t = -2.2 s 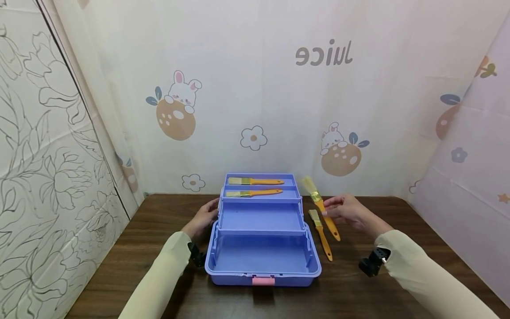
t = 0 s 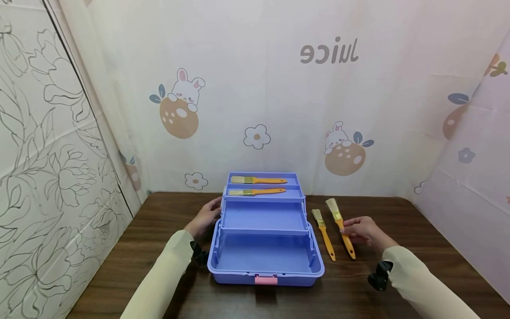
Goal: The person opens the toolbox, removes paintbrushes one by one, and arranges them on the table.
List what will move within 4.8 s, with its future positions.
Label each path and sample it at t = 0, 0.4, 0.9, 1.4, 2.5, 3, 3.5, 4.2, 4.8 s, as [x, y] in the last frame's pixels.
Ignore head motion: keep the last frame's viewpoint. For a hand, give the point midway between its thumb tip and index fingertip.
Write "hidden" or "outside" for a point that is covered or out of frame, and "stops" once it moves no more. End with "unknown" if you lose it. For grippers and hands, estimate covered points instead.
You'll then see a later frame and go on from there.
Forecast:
right hand: [352, 229] [353, 232] [352, 236] [351, 235] [350, 237] [351, 238] [351, 238] [352, 225] [342, 211]

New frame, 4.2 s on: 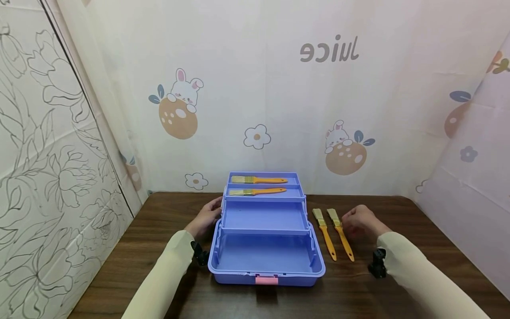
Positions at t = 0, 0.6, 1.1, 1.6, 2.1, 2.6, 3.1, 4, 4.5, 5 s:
right hand: [353, 224] [343, 210] [333, 198] [319, 187] [303, 182] [291, 180] [277, 182] [261, 189] [262, 192] [263, 194]

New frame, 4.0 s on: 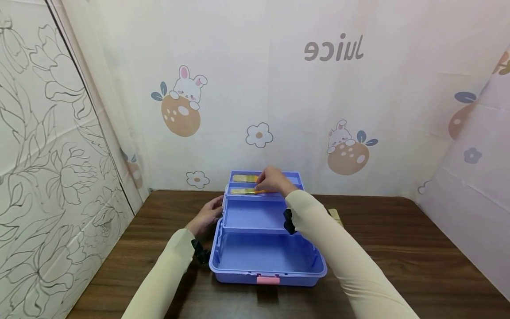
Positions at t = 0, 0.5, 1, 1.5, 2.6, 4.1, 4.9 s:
orange-handled paintbrush: [258, 191] [259, 191] [260, 191] [260, 191] [262, 184] [284, 174] [304, 176]
right hand: [264, 188] [264, 191] [265, 193] [265, 193] [268, 186] [290, 173] [310, 174]

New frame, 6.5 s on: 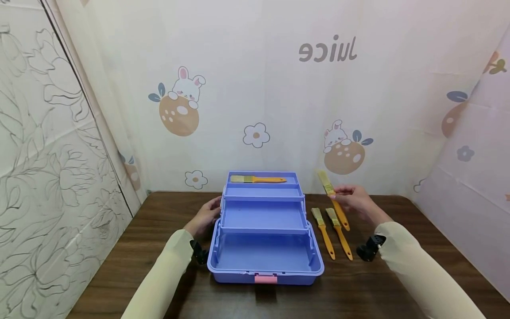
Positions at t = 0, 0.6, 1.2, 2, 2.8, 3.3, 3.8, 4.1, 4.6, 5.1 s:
orange-handled paintbrush: [334, 200] [341, 205] [350, 216] [356, 228] [355, 231] stops
right hand: [339, 194] [347, 200] [358, 211] [365, 224] [362, 228] stops

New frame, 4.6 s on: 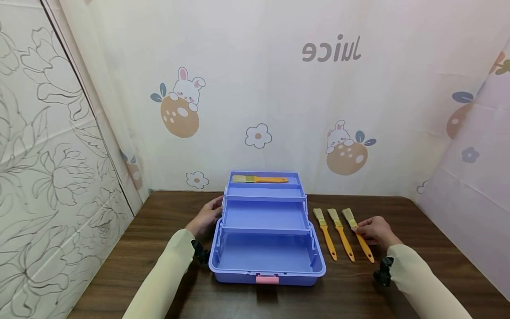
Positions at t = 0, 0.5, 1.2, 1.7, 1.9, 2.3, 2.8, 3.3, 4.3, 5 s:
right hand: [366, 231] [366, 232] [367, 232] [369, 222] [366, 217] [355, 205] [342, 190] [328, 184] [298, 174] [280, 171]

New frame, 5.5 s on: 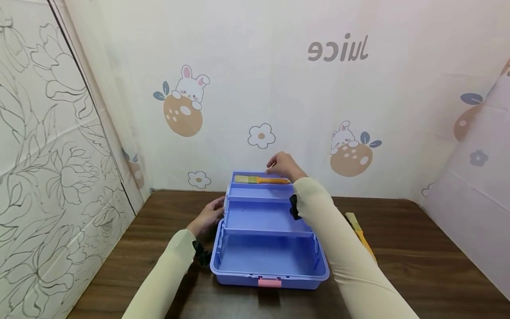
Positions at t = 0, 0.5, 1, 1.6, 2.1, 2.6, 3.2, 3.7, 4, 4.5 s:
wide orange-handled paintbrush: [263, 180] [263, 180] [262, 179] [262, 180] [262, 179] [263, 178] [264, 178] [267, 173] [270, 172] [280, 169]
right hand: [275, 171] [270, 175] [269, 179] [269, 179] [269, 179] [270, 179] [271, 179] [275, 175] [278, 173] [290, 171]

